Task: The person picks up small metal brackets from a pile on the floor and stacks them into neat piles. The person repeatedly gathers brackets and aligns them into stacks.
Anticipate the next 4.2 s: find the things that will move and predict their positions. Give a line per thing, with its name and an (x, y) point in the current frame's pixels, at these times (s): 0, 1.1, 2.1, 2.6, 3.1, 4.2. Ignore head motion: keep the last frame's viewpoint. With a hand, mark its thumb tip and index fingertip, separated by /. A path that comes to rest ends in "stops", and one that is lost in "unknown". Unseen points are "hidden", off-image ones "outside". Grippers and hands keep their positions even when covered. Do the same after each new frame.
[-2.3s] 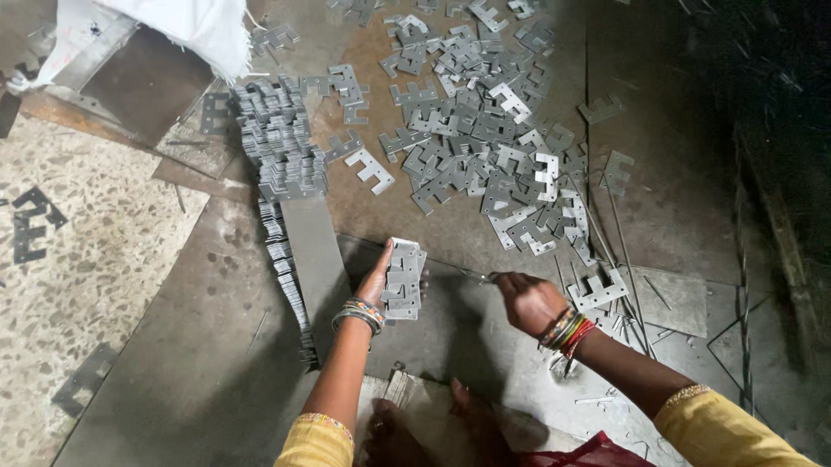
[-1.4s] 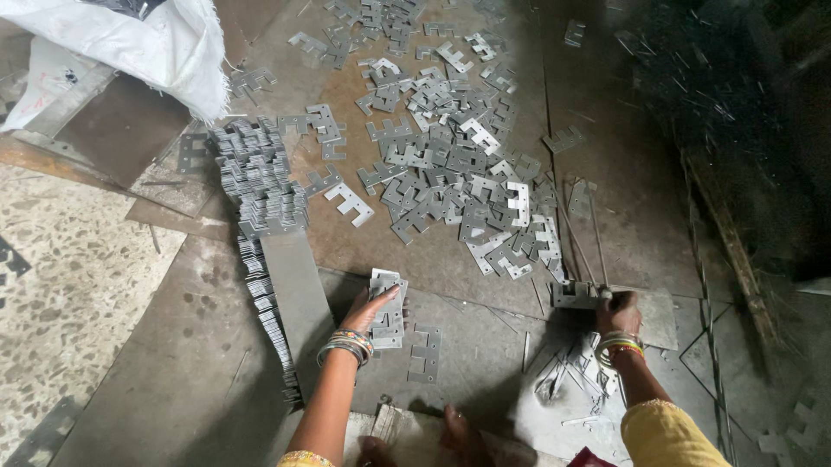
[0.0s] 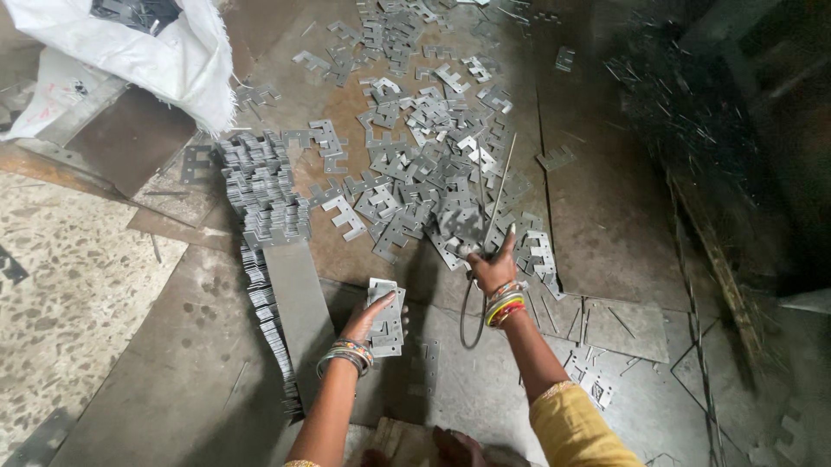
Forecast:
stack of E-shaped metal brackets: (386, 318) (378, 325) (369, 329) (372, 334) (371, 322) (349, 298)
long bent metal rod: (487, 244) (486, 225) (539, 267) (424, 219) (497, 271) (601, 257)
left hand: (391, 297)/(396, 300) (382, 302)/(388, 303) (374, 306)/(380, 308) (375, 311)/(382, 308) (373, 298)/(384, 302) (329, 270)/(344, 269)
right hand: (470, 260)/(503, 238) (471, 247)/(494, 225) (553, 327)/(560, 292) (430, 245)/(428, 211) (510, 293)/(504, 272) (629, 305)/(630, 275)

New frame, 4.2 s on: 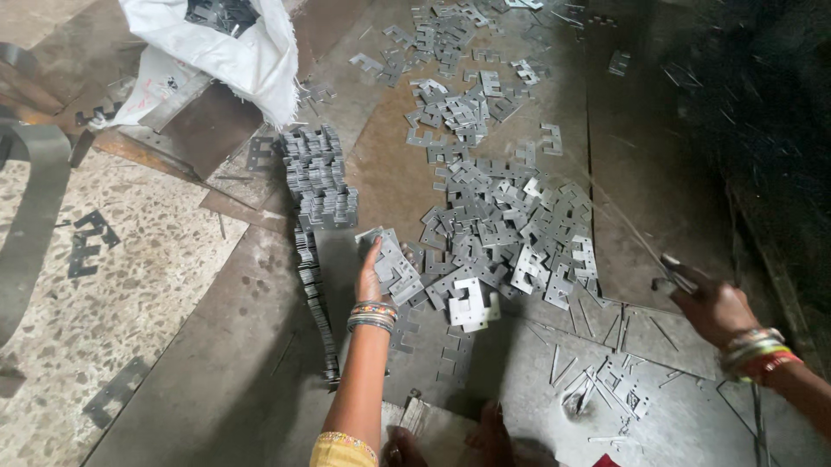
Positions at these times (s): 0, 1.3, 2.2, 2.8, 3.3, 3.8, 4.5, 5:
stack of E-shaped metal brackets: (393, 267) (432, 291) (448, 300) (447, 299) (441, 300) (417, 288) (396, 284) (408, 296)
long bent metal rod: (645, 246) (647, 282) stops
left hand: (377, 240)/(390, 241) (420, 261)/(436, 269) (439, 280)/(447, 282) (421, 271)/(445, 276) (417, 264)/(448, 275) (391, 254)/(420, 265) (358, 244)/(400, 252) (368, 255)/(411, 269)
right hand: (672, 295)/(675, 266) (544, 273)/(538, 246) (526, 281)/(521, 268) (507, 297)/(488, 292) (480, 316)/(472, 291) (476, 282)/(469, 257) (447, 283)/(432, 261) (476, 246)/(461, 221)

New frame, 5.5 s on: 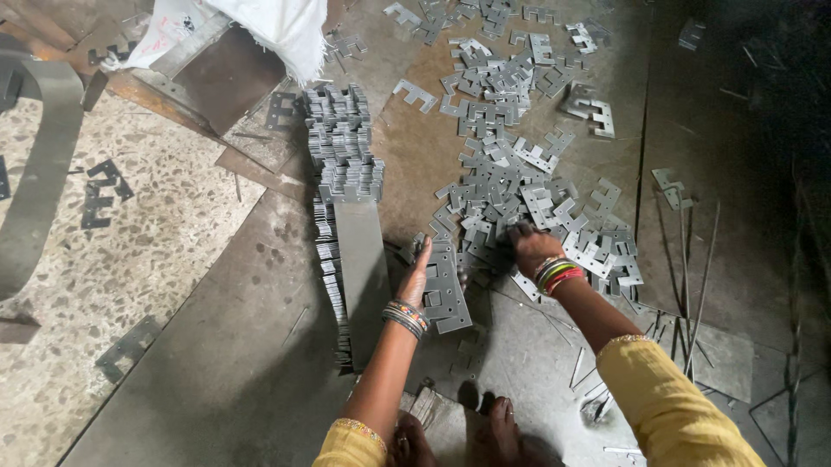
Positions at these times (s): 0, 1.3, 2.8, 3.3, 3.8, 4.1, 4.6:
left hand: (424, 239)/(446, 252) (417, 237)/(440, 250) (425, 248)/(442, 254) (420, 245)/(435, 246) (422, 248)/(437, 256) (441, 264)/(451, 265) (439, 255)/(454, 259)
right hand: (523, 249)/(515, 236) (495, 275)/(490, 248) (504, 259)/(510, 253) (482, 278)/(482, 249) (555, 254)/(533, 230) (555, 261)/(538, 244) (540, 278)/(526, 250)

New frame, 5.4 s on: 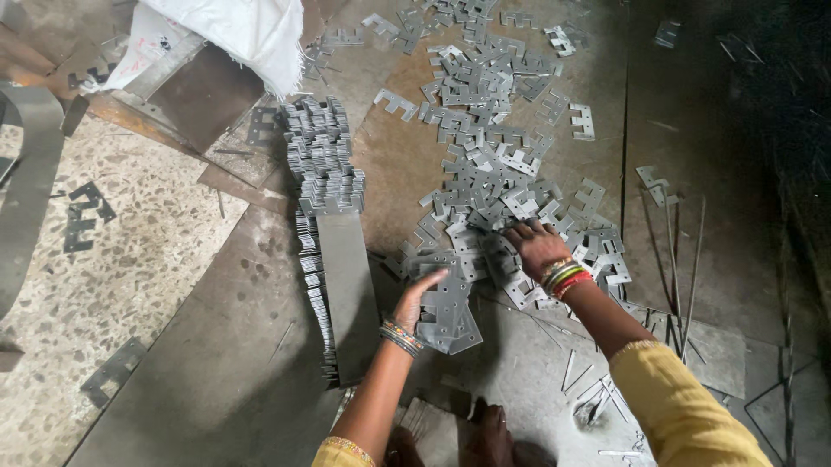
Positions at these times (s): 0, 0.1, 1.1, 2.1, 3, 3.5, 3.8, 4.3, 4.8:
stack of E-shaped metal brackets: (445, 304) (445, 304) (431, 289) (393, 284) (362, 288) (356, 288) (358, 300) (357, 306) (354, 313)
left hand: (437, 272)/(451, 274) (437, 273)/(451, 275) (414, 253)/(430, 254) (372, 256)/(393, 252) (370, 298)/(357, 264) (290, 258)/(325, 241) (301, 257)/(325, 234) (295, 256)/(325, 237) (321, 265)/(332, 250)
right hand: (520, 251)/(503, 228) (523, 248)/(503, 225) (502, 270)/(508, 263) (417, 262)/(416, 247) (378, 310)/(387, 249) (377, 312)/(387, 260) (382, 330)/(393, 257) (382, 330)/(399, 258) (382, 334)/(388, 275)

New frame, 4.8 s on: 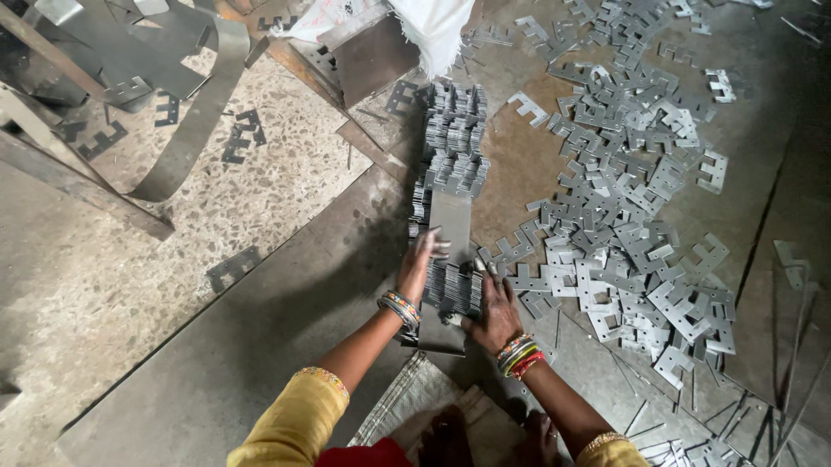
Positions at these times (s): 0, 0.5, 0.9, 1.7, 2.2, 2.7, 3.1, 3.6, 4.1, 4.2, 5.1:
stack of E-shaped metal brackets: (453, 287) (461, 260) (455, 205) (451, 191) (456, 188) (464, 194) stops
stack of E-shaped metal brackets: hidden hidden hidden hidden hidden hidden hidden (554, 304) (584, 291) (582, 291) (528, 297)
left hand: (436, 236)/(444, 228) (457, 281)/(465, 237) (457, 229)/(428, 164) (456, 227)/(418, 157) (461, 219)/(423, 163) (544, 283)/(535, 264) (527, 299)/(531, 292) (546, 305)/(555, 305) (561, 299)/(569, 291) (563, 287)/(562, 265) (521, 260)/(532, 276)
right hand: (463, 319)/(486, 267) (530, 301)/(552, 259) (600, 294)/(617, 271) (452, 233)/(492, 177) (460, 231)/(487, 173) (644, 295)/(657, 280) (584, 319)/(590, 304) (557, 315)/(570, 295) (592, 300)/(587, 289) (595, 301)/(592, 289) (594, 303)/(590, 278)

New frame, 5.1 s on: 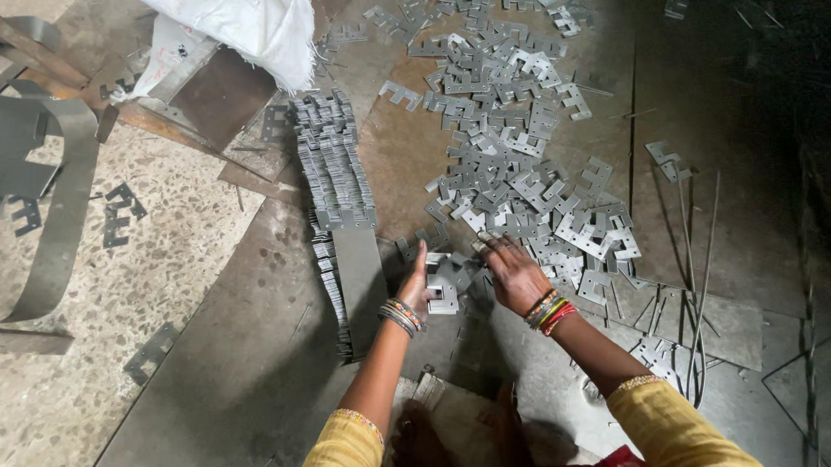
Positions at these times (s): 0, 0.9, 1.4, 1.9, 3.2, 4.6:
stack of E-shaped metal brackets: (444, 283) (426, 283) (437, 280) (442, 288) (462, 283) (459, 276)
left hand: (425, 251)/(443, 261) (414, 251)/(425, 254) (433, 253)/(440, 252) (443, 261)/(446, 266) (465, 264)/(466, 259) (459, 268)/(455, 256)
right hand: (497, 271)/(485, 249) (477, 272)/(476, 257) (513, 248)/(512, 237) (538, 217)/(542, 198) (560, 265)/(560, 251) (510, 246)/(523, 228)

